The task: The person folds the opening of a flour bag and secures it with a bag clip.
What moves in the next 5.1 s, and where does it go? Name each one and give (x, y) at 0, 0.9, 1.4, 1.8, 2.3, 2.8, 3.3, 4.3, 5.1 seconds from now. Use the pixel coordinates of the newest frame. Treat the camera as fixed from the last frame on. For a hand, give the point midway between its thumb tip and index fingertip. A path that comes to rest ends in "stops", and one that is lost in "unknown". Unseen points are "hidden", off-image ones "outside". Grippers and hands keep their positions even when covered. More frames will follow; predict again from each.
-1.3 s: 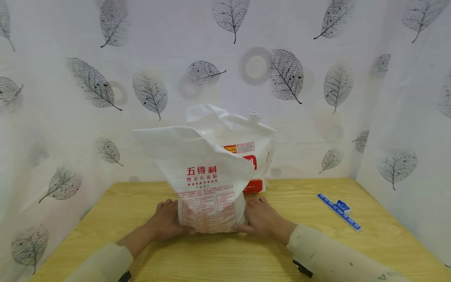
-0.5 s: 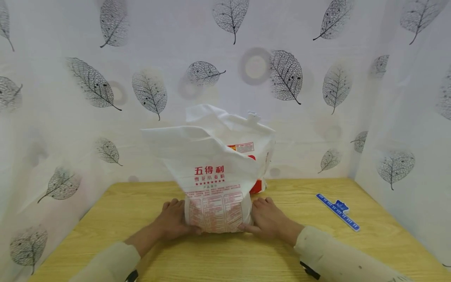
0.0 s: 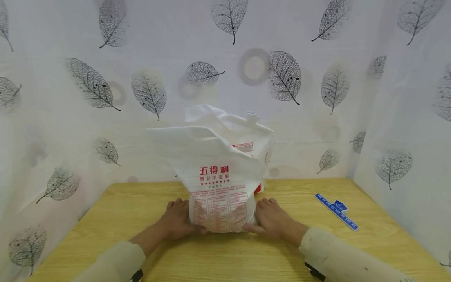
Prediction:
white flour bag with red lettering: (218, 184) (226, 184) (232, 184) stops
left hand: (202, 219) (209, 220) (214, 219) (215, 219) (206, 209) (195, 192) (190, 178) (178, 153) (191, 121)
right hand: (246, 220) (253, 219) (259, 219) (261, 219) (268, 216) (272, 197) (281, 185) (283, 171) (281, 172)

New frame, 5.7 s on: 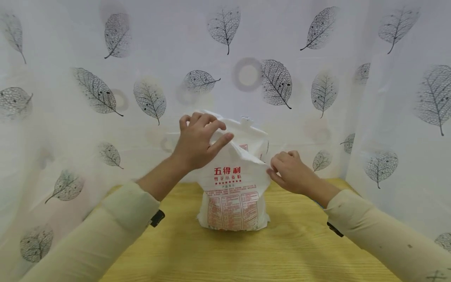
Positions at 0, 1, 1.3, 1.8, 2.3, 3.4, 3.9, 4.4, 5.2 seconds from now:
blue bag clip: (325, 205) (325, 205) (325, 205) (325, 205) (325, 205) (327, 208) (323, 205) (312, 191) (304, 178)
left hand: (228, 133) (220, 143) stops
right hand: (272, 173) (265, 177) (276, 171) (304, 169) (317, 183) (330, 208) (324, 202) (313, 190) (309, 177)

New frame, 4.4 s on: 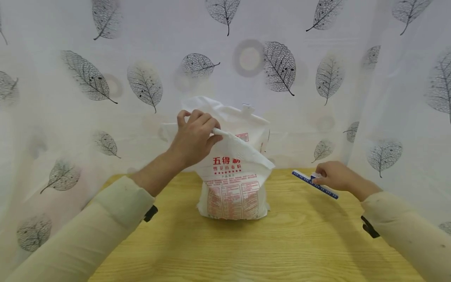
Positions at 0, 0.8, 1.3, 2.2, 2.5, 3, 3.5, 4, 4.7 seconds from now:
blue bag clip: (315, 183) (309, 171) (301, 170) (288, 170) (279, 168) (271, 163) (261, 159) (253, 157) (250, 153)
right hand: (315, 180) (311, 168) (305, 166) (293, 165) (285, 164) (277, 159) (269, 155) (260, 152) (256, 148)

